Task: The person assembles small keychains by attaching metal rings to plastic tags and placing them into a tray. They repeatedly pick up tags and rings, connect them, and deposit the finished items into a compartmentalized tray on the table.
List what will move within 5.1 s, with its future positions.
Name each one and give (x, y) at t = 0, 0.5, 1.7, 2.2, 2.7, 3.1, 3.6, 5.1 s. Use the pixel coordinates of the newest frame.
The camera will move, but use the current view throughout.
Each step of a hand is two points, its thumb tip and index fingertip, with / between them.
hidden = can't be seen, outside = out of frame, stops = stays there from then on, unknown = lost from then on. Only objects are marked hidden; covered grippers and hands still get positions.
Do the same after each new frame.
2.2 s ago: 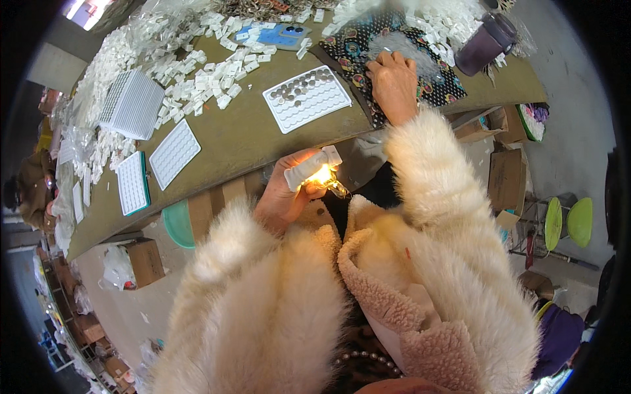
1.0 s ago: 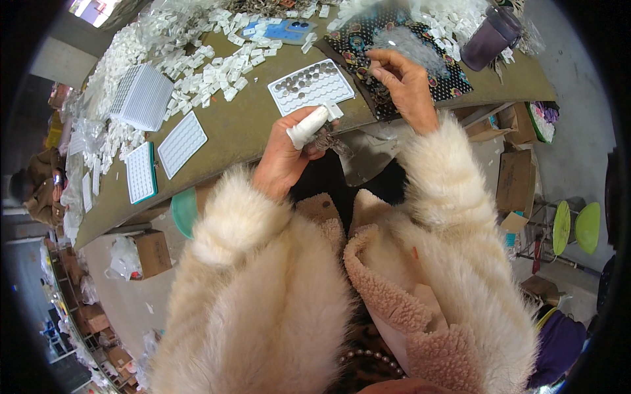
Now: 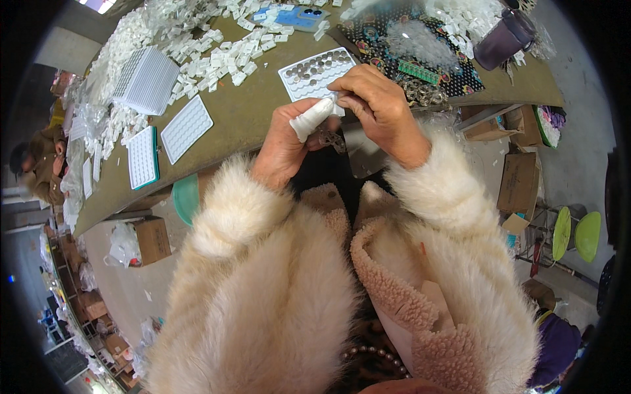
white battery case with LED wire string: (333, 116) (332, 115) (333, 115) (321, 112) (289, 109) outside hidden hidden
left hand: (321, 102)/(336, 108) (318, 100)/(333, 109) (322, 105)/(334, 108) (306, 102)/(321, 104) (270, 85)/(298, 96) outside (221, 22)/(227, 12) (246, 38)/(252, 34)
right hand: (341, 99)/(337, 87) (346, 102)/(349, 96) (347, 102)/(351, 101) (362, 80)/(360, 76) (399, 63)/(398, 50) (411, 68)/(414, 57) (417, 66)/(423, 59) (420, 67)/(423, 62)

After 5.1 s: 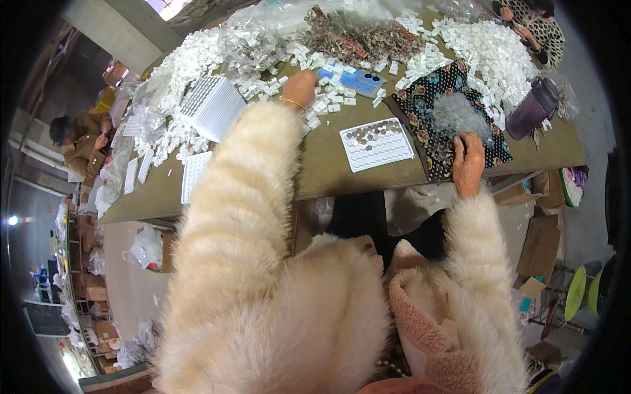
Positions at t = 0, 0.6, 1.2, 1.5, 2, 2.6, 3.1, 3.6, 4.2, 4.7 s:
white hinged plastic battery case: hidden (377, 129) (396, 172) (397, 173) (392, 166) (397, 177) (390, 174) (383, 172) (371, 149) (379, 161)
green circuit board strip with coiled wires: hidden (418, 177) (409, 187) (409, 189) (409, 189) (412, 201) (400, 205) (387, 209) (429, 154) (449, 149)
left hand: (308, 88)/(314, 86) (378, 146)/(374, 120) (388, 177)/(397, 167) (387, 173)/(395, 166) (383, 169)/(391, 158) (396, 194)/(396, 183) (390, 187)/(389, 183) (385, 182)/(384, 180) (377, 161)/(384, 155) (384, 169)/(386, 159)
right hand: (459, 139)/(461, 135) (426, 163)/(420, 151) (408, 184)/(412, 172) (411, 182)/(413, 172) (413, 182)/(413, 171) (408, 197)/(410, 187) (396, 197)/(401, 186) (390, 192)/(399, 190) (426, 144)/(429, 130) (400, 175)/(406, 176)

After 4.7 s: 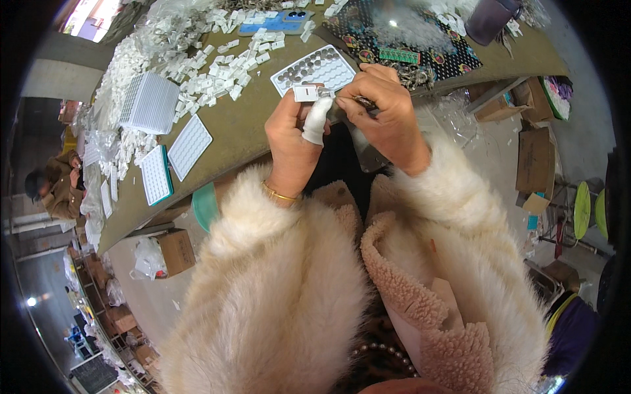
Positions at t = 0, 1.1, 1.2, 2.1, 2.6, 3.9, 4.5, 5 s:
white hinged plastic battery case: (313, 94) (314, 88) (319, 93) (331, 93) (317, 93) (271, 95) (270, 89) (278, 88)
left hand: (320, 100)/(321, 89) (326, 98)/(329, 84) (324, 99)/(323, 81) (321, 93)/(336, 93) (325, 100)/(327, 85) (276, 110)/(285, 102) (274, 108)/(283, 102) (284, 107)/(293, 104)
right hand: (341, 101)/(348, 101) (351, 100)/(346, 101) (348, 97)/(348, 99) (346, 101)/(350, 105) (355, 91)/(357, 94) (307, 82)/(309, 76) (304, 78)/(302, 73) (293, 92)/(295, 82)

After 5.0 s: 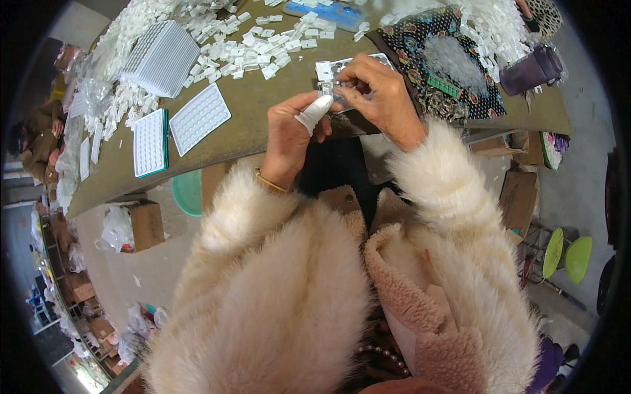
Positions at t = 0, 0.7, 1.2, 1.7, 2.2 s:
white hinged plastic battery case: (325, 81) (331, 96) (315, 87) (330, 93) (344, 90)
left hand: (327, 103)/(336, 102) (333, 109)/(344, 105) (315, 102)/(327, 103) (330, 102)/(342, 109) (343, 109)/(346, 101)
right hand: (341, 90)/(347, 81) (343, 100)/(344, 95) (342, 81)/(334, 74) (342, 94)/(344, 88) (366, 98)/(359, 89)

